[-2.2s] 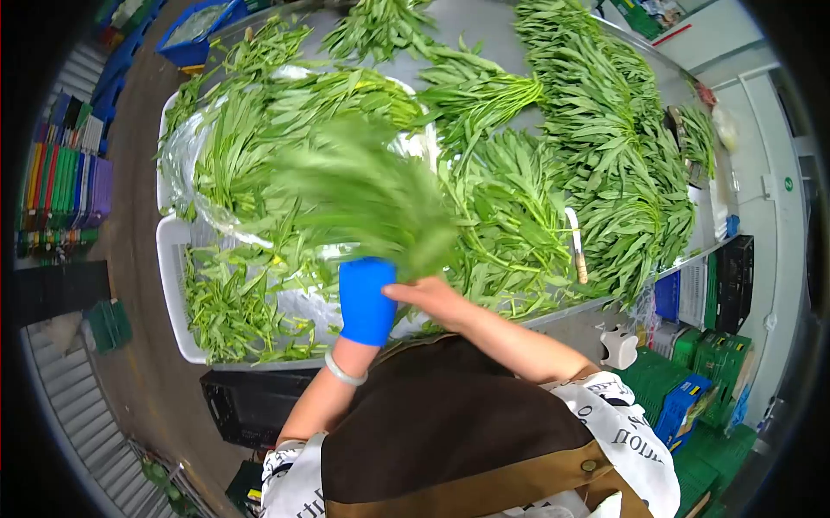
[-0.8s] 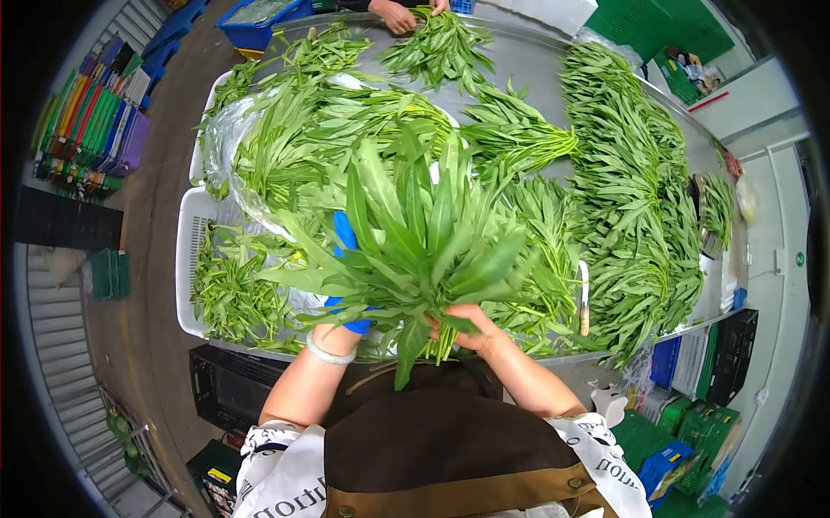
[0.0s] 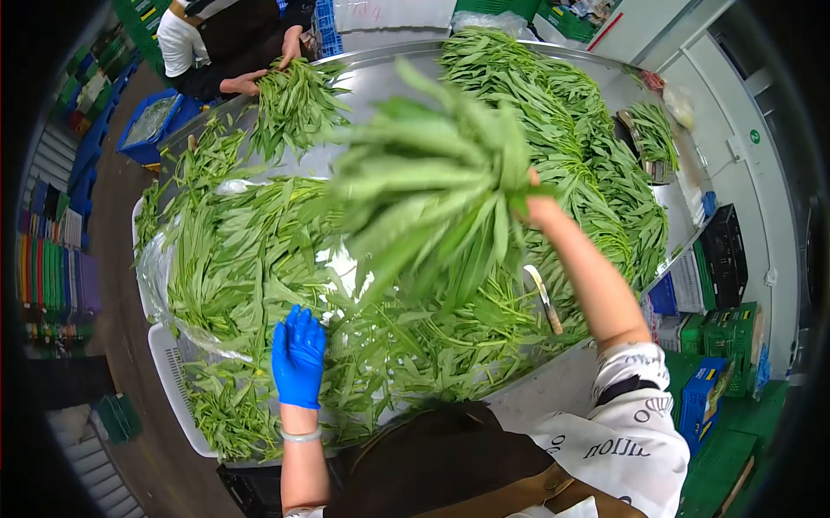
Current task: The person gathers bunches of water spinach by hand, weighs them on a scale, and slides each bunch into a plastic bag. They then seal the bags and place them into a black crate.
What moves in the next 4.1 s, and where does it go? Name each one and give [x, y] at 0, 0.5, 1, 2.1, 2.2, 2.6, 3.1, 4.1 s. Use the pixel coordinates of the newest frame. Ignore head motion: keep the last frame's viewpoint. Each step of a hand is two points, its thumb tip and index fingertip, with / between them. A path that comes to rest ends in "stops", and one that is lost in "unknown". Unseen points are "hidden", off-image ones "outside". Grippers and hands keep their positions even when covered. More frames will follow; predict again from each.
bunch of water spinach: [434, 188] [413, 163] stops
loose bunch of water spinach: [460, 330] [460, 330] [464, 299] outside outside outside outside outside
left hand: [277, 327]/[294, 309] [364, 341]/[375, 335] [429, 377]/[439, 377] [298, 473]/[276, 447] [279, 480]/[267, 464] outside outside outside
right hand: [490, 189]/[480, 161] [469, 158]/[455, 132] [487, 278]/[509, 254] [337, 495]/[303, 485] [325, 509]/[292, 510] [347, 497]/[333, 500] [332, 489]/[328, 490] outside

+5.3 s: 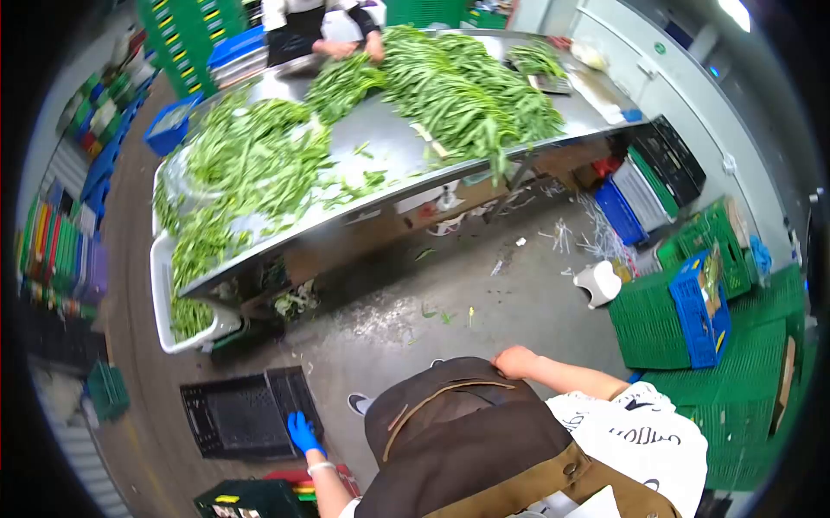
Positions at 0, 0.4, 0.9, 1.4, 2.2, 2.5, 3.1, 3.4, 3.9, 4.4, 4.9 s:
wooden-handled knife: [429, 140] [429, 140] [429, 140] [431, 143] [412, 158] stops
left hand: [300, 414]/[293, 411] [408, 202]/[414, 185] [395, 184]/[397, 178] [250, 203]/[249, 205] [260, 202]/[251, 205] [337, 118]/[337, 102] [503, 117]/[500, 119] [542, 126]/[541, 120] [564, 114]/[563, 119] [580, 116]/[577, 119] [554, 84]/[546, 85]
right hand: [502, 371]/[498, 365] [504, 352]/[504, 351] [465, 233]/[464, 228] [437, 157]/[443, 151] [433, 160]/[430, 150] [487, 208]/[485, 204] [599, 232]/[599, 228] [599, 188]/[598, 188] [599, 139]/[598, 139] [598, 116]/[594, 113] [598, 106]/[594, 103]

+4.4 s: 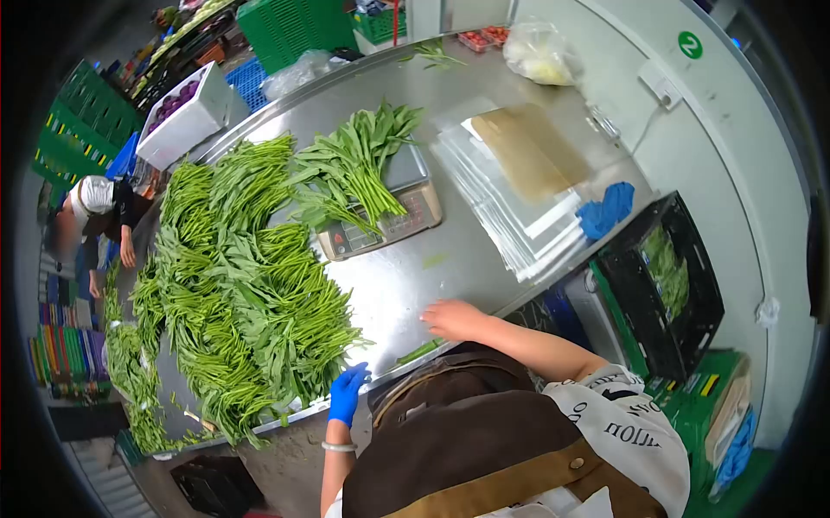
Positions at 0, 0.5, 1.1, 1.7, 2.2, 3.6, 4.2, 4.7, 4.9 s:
fan-shaped bunch of water spinach: [357, 166] [357, 166] [357, 166] [363, 154] [372, 149] stops
few stalks of water spinach: [322, 207] [322, 207] [316, 208] [325, 172] hidden [338, 171] [371, 37] [381, 96] [381, 96]
left hand: [361, 371]/[365, 364] [351, 248]/[346, 241] [334, 211]/[338, 211] [350, 174]/[343, 176] [373, 172]/[356, 168] [352, 192]/[348, 189] [376, 242]/[371, 230] [343, 345]/[345, 338] [330, 361]/[328, 354]
right hand: [434, 329]/[428, 320] [433, 312]/[428, 298] [381, 180]/[385, 167] [362, 172]/[371, 164] [380, 179]/[385, 159] [350, 176]/[359, 177] [402, 56]/[406, 51] [318, 305]/[304, 290] [320, 334]/[300, 312]

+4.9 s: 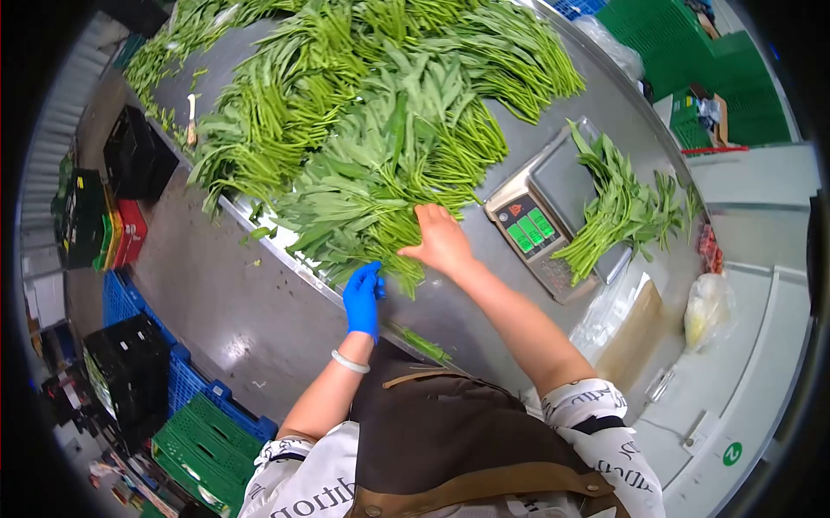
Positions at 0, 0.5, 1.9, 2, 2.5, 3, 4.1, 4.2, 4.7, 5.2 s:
handful of water spinach: [370, 188] [370, 188] [404, 179] [405, 174] [408, 172] [409, 172] [611, 202] [612, 206] [612, 206] hidden
tan translucent plastic sheet: [628, 330] [628, 330] [628, 330] [628, 330] [628, 330] [628, 330] [628, 330] [628, 330] [635, 339] [598, 352]
left hand: [376, 273]/[380, 264] [386, 286]/[392, 276] [411, 245]/[417, 233] [414, 240]/[420, 228] [421, 244]/[429, 231] [427, 235]/[430, 211] [419, 236]/[425, 226] [435, 248]/[442, 245] [484, 341]/[482, 332] [579, 221]/[592, 203]
right hand: [403, 248]/[417, 209] [431, 230]/[439, 200] [434, 219]/[438, 201] [429, 230]/[435, 208] [439, 216]/[438, 194] [428, 217]/[435, 191] [603, 228]/[630, 228] [619, 257]/[641, 252] [600, 349]/[609, 347] [570, 361]/[579, 346]

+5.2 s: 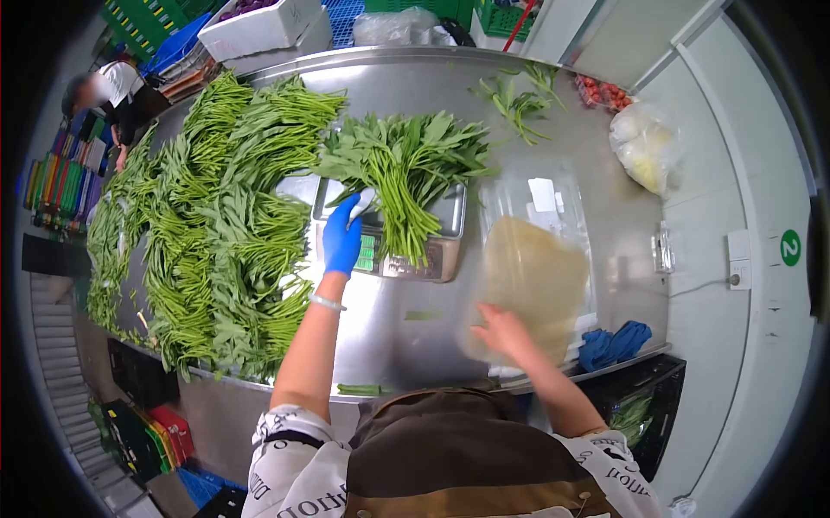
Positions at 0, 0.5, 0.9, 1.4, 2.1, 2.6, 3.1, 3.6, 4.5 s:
small bunch of water spinach: hidden [352, 161] [349, 159] [294, 158] [329, 304] [303, 299] [319, 298] [347, 306] [331, 289]
left hand: [356, 220]/[355, 198] [371, 193]/[370, 188] [356, 192]/[359, 192] [272, 183]/[283, 172] [353, 339]/[348, 324] [322, 333]/[312, 324] [339, 333]/[323, 318] [358, 353]/[350, 337] [353, 297]/[369, 304]
right hand: [477, 328]/[480, 307] [406, 205]/[414, 185] [412, 197]/[414, 179] [391, 200]/[387, 189] [365, 326]/[370, 320] [349, 238]/[345, 238] [405, 215]/[422, 207] [375, 185]/[374, 180] [448, 253]/[440, 247]

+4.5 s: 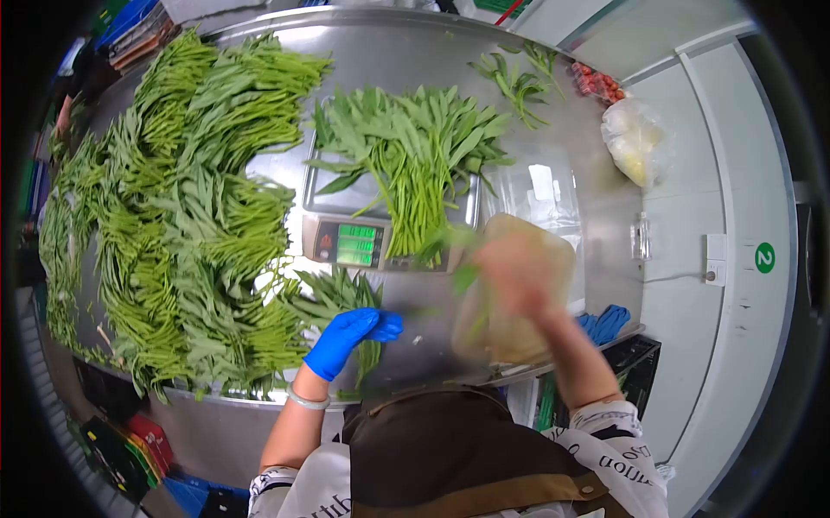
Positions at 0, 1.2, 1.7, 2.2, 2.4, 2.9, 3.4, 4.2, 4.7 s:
fan-shaped bunch of water spinach: [410, 158] [410, 158] [410, 158] [412, 154] [419, 155] [549, 250] [529, 282] [549, 299] [530, 327]
small bunch of water spinach: [348, 306] [344, 307] [360, 322] stops
tan translucent plastic sheet: [519, 290] [519, 290] [519, 290] [519, 290] [519, 290] [519, 290] [519, 290] [534, 328] [510, 333]
left hand: [379, 314]/[395, 319] [362, 345]/[362, 328] [331, 352]/[320, 343] [405, 161]/[363, 154] [419, 154]/[371, 148] [547, 290]/[526, 261] [469, 308]/[465, 299] [515, 317]/[518, 294] [493, 358]/[505, 318]
right hand: [495, 264]/[485, 256] [384, 347]/[391, 340] [436, 218]/[448, 211] [426, 223]/[444, 201] [448, 172]/[445, 169] [549, 302]/[548, 286] [569, 329]/[568, 327] [545, 346]/[547, 345] [516, 355]/[516, 350]

